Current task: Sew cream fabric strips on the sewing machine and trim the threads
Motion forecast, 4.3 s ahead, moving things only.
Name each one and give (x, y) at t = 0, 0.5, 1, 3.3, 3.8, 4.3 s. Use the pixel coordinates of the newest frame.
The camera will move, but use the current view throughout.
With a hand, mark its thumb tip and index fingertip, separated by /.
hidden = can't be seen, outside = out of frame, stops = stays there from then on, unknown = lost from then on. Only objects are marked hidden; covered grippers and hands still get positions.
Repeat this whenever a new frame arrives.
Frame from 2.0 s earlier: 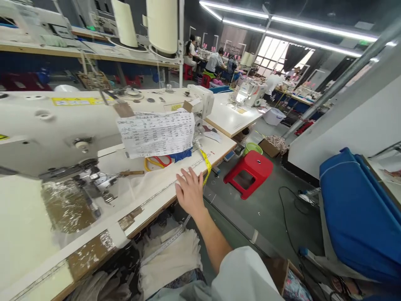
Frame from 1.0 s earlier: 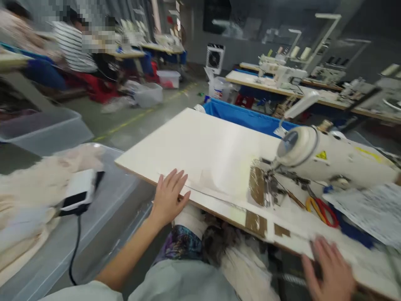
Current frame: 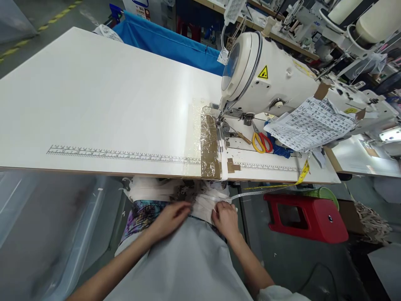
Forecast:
cream fabric strip: hidden (210, 216) (179, 181) (204, 157) (217, 158) (180, 160)
left hand: (188, 210)/(190, 209) (218, 211)/(211, 223) (98, 174)/(100, 181) unknown
right hand: (215, 210)/(215, 212) (217, 210)/(213, 212) (269, 184)/(264, 182) (249, 175)/(250, 163) (265, 172)/(265, 163) (246, 170)/(244, 162)

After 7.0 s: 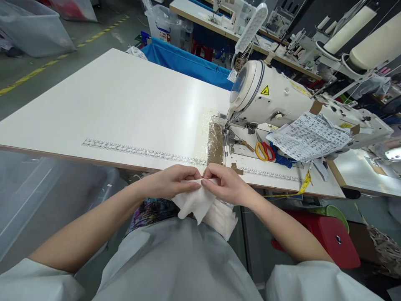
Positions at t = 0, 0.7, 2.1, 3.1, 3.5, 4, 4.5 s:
red and yellow scissors: (263, 149) (263, 149) (263, 149) (261, 150) (260, 193) (229, 186) (227, 187)
cream fabric strip: (195, 201) (194, 201) (205, 190) (200, 178) (194, 189) (190, 193) (188, 194)
left hand: (204, 185)/(196, 189) (192, 189)/(189, 195) (172, 173)/(172, 179) (196, 177)/(210, 173) (204, 176)/(206, 182) (198, 182)/(199, 189) (197, 183)/(199, 190)
right hand: (204, 181)/(209, 184) (205, 186)/(217, 191) (240, 189)/(247, 199) (262, 150)/(264, 150) (251, 191)/(258, 190) (231, 188)/(242, 186) (232, 189)/(238, 186)

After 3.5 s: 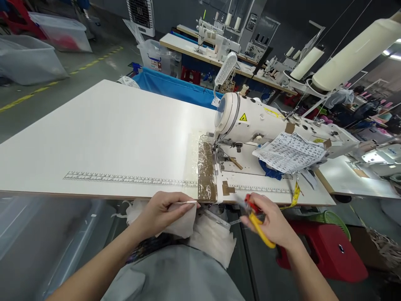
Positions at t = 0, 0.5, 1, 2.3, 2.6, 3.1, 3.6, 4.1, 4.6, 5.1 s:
red and yellow scissors: (252, 212) (220, 211) (217, 212) (215, 219) (217, 220) (214, 217) (252, 173) (252, 166) stops
cream fabric strip: (183, 219) (179, 224) (177, 225) (180, 233) (182, 234) (184, 233) (179, 230) (163, 229) (155, 237) (150, 220)
left hand: (192, 204)/(196, 208) (187, 211)/(189, 217) (186, 211)/(189, 218) (193, 222)/(189, 230) (196, 222)/(191, 231) (198, 222)/(192, 232) (191, 216)/(189, 223) (153, 235)/(155, 242) (150, 249)/(156, 223) (116, 222)/(114, 205)
right hand: (242, 212)/(249, 210) (221, 212)/(232, 209) (222, 212)/(228, 209) (216, 216)/(225, 216) (218, 219)/(227, 218) (214, 217)/(224, 217) (246, 174)/(253, 179) (188, 230)/(188, 222) (163, 237)/(160, 229) (189, 228)/(188, 216)

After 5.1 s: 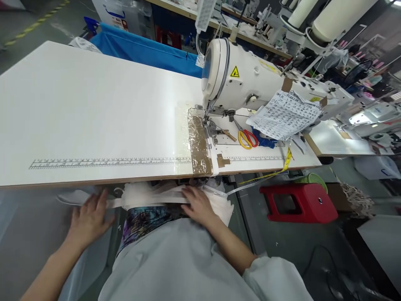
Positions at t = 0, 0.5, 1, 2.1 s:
left hand: (111, 206)/(105, 191) (194, 215)/(197, 214) (197, 220)/(199, 222) (105, 159)/(102, 169)
right hand: (188, 201)/(185, 191) (207, 201)/(207, 203) (206, 204)/(207, 205) (259, 159)/(255, 160)

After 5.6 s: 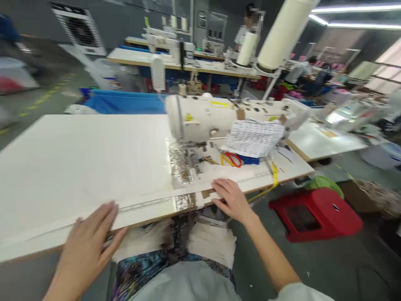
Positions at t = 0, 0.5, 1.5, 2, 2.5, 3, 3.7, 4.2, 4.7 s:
cream fabric strip: (157, 199) (144, 210) (139, 265) (147, 262) (149, 266) (153, 267) (153, 249) (158, 240) (163, 247)
right hand: (213, 200)/(210, 187) (199, 215)/(191, 204) (159, 234)/(163, 238) (162, 231)/(165, 234) (159, 232)/(165, 234) (155, 239)/(167, 234) (160, 226)/(176, 225) (171, 221)/(187, 222) (178, 224)/(193, 228)

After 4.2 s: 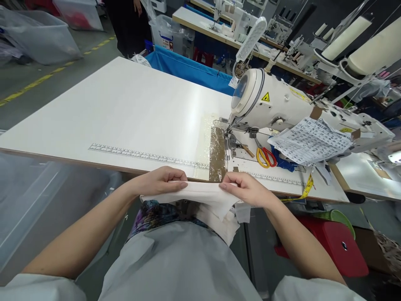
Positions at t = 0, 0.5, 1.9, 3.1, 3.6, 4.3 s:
red and yellow scissors: (264, 156) (264, 156) (264, 156) (238, 195) (229, 194) (228, 197)
cream fabric strip: (204, 194) (208, 201) (190, 196) (198, 198) (193, 197) (194, 196)
left hand: (189, 184)/(179, 192) (188, 192)/(181, 196) (178, 152)/(178, 159) (211, 189)/(211, 192) (207, 190)/(204, 195) (202, 191)/(199, 196)
right hand: (219, 184)/(228, 191) (225, 189)/(232, 198) (208, 204)/(210, 213) (238, 204)/(247, 198) (234, 200)/(242, 196) (233, 203)/(243, 202)

